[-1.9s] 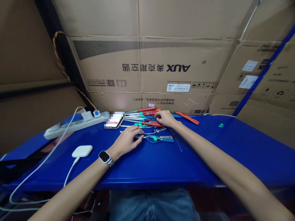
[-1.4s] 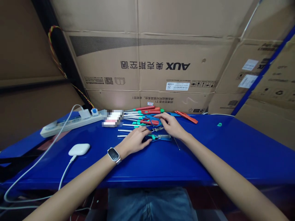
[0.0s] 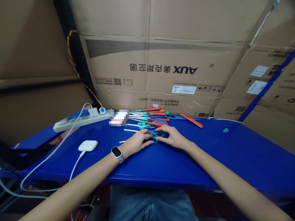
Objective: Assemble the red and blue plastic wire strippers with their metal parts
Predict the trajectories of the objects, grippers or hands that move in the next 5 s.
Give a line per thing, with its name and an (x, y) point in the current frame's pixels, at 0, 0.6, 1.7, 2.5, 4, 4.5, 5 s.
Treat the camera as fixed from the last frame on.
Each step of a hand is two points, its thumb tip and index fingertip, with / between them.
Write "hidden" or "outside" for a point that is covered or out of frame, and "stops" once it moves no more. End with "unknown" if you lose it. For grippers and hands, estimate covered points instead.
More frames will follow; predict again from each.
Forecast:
blue plastic tool body with metal tube: (156, 139) (155, 137) (152, 137) (153, 138) (153, 139) (154, 141) (153, 132)
blue plastic handle cover: (158, 133) (157, 134) (154, 136) (154, 137) (156, 138) (157, 140) (156, 132)
left hand: (154, 141)/(156, 138) (149, 137)/(150, 138) (141, 138)/(147, 134) (145, 137)/(147, 134) (146, 137)/(148, 137) (146, 139)/(146, 138) (144, 129)/(144, 129)
right hand: (157, 139)/(154, 132) (156, 138)/(154, 133) (150, 141)/(150, 134) (152, 142)/(148, 135) (161, 141)/(159, 138) (160, 143)/(159, 138) (159, 137)/(157, 134)

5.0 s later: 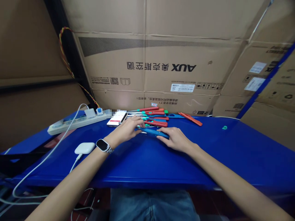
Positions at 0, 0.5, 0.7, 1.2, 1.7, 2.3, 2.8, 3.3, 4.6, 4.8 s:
blue plastic tool body with metal tube: (152, 133) (154, 133) (154, 132) (155, 133) (154, 134) (154, 133) (155, 133) (150, 128) stops
left hand: (143, 130)/(144, 129) (149, 131)/(150, 130) (149, 133)/(151, 130) (148, 134)/(151, 134) (147, 132)/(149, 133) (146, 131)/(150, 131) (146, 131)/(151, 129) (150, 126)/(148, 123) (151, 129)/(153, 122) (151, 129)/(153, 122)
right hand: (159, 137)/(157, 134) (159, 136)/(156, 132) (160, 137)/(156, 132) (159, 138)/(155, 133) (157, 138)/(154, 134) (155, 138)/(153, 134) (155, 137)/(152, 130) (154, 139)/(152, 125) stops

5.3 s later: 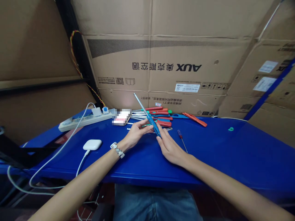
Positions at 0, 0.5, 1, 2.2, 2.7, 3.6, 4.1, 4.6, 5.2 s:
blue plastic tool body with metal tube: (153, 125) (154, 126) (153, 127) (155, 129) (155, 130) (155, 130) (155, 131) (156, 137) (156, 141)
blue plastic handle cover: (156, 128) (156, 129) (156, 128) (157, 131) (158, 131) (159, 131) (158, 131) (160, 137) (158, 139)
left hand: (154, 128)/(157, 121) (155, 128)/(156, 122) (155, 125)/(155, 121) (155, 127)/(153, 123) (149, 121)/(153, 119) (148, 124)/(151, 121) (149, 123)/(151, 123) (150, 130)/(149, 132) (149, 141)/(150, 136)
right hand: (157, 138)/(157, 122) (157, 138)/(155, 122) (157, 137)/(154, 122) (157, 138)/(153, 125) (158, 136)/(154, 130) (159, 135)/(158, 137) (160, 135)/(161, 141) (158, 143)/(159, 135) (160, 143)/(157, 138)

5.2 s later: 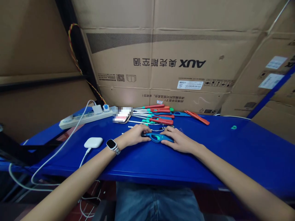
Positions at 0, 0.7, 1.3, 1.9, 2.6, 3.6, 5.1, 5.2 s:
blue plastic handle cover: (160, 138) (160, 120) (164, 125) (164, 125) (160, 124) (156, 137) (159, 138) (159, 138)
left hand: (151, 139)/(151, 134) (154, 141)/(156, 137) (151, 140)/(153, 138) (152, 142)/(156, 134) (153, 143)/(156, 136) (138, 129)/(143, 130) (157, 144)/(153, 137) (156, 143)/(153, 137)
right hand: (162, 141)/(158, 136) (164, 123)/(161, 119) (156, 140)/(155, 137) (156, 138)/(155, 131) (162, 127)/(160, 122) (161, 142)/(157, 135) (161, 142)/(160, 137) (161, 142)/(159, 137)

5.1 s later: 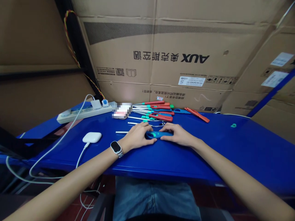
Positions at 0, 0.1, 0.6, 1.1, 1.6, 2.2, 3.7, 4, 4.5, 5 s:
blue plastic tool body with metal tube: (156, 136) (156, 136) (156, 136) (156, 137) (157, 125) (149, 129) (149, 126) stops
blue plastic handle cover: (159, 134) (158, 135) (159, 134) (158, 137) (159, 127) (150, 135) (145, 127) stops
left hand: (156, 140)/(152, 133) (155, 140)/(152, 133) (156, 139)/(152, 133) (154, 142)/(154, 133) (155, 116)/(154, 124) (153, 116)/(157, 118) (156, 127)/(157, 124) (156, 128)/(158, 125) (156, 127)/(157, 127) (155, 127)/(156, 123)
right hand: (160, 138)/(159, 133) (160, 138)/(158, 133) (161, 138)/(160, 133) (155, 139)/(160, 138) (156, 131)/(161, 132) (157, 132)/(161, 134) (162, 117)/(161, 121) (160, 120)/(161, 123) (160, 119)/(160, 123) (161, 116)/(162, 124)

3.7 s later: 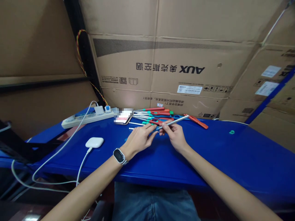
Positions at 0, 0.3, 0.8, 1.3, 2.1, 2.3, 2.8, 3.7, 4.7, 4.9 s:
blue plastic tool body with metal tube: (150, 132) (150, 133) (150, 133) (150, 131) (149, 133) (149, 134) (149, 133) (147, 130) (133, 129) (137, 130)
blue plastic handle cover: (146, 133) (147, 134) (146, 134) (146, 132) (146, 134) (146, 135) (146, 133) (145, 132) (130, 131) (133, 131)
small green plastic collar: hidden hidden hidden hidden hidden hidden hidden hidden (155, 122) (171, 119)
left hand: (156, 132)/(157, 130) (157, 134)/(158, 131) (156, 133)/(158, 133) (156, 133)/(156, 129) (157, 134)/(159, 133) (156, 134)/(157, 132) (155, 134)/(155, 131) (156, 129)/(157, 129) (143, 126)/(141, 126) (147, 129)/(145, 128)
right hand: (162, 124)/(161, 127) (160, 126)/(161, 129) (160, 125)/(161, 129) (161, 123)/(162, 130) (160, 126)/(162, 129) (160, 127)/(164, 128) (160, 127)/(164, 129) (158, 126)/(157, 125) (151, 124)/(153, 123) (170, 118)/(169, 120)

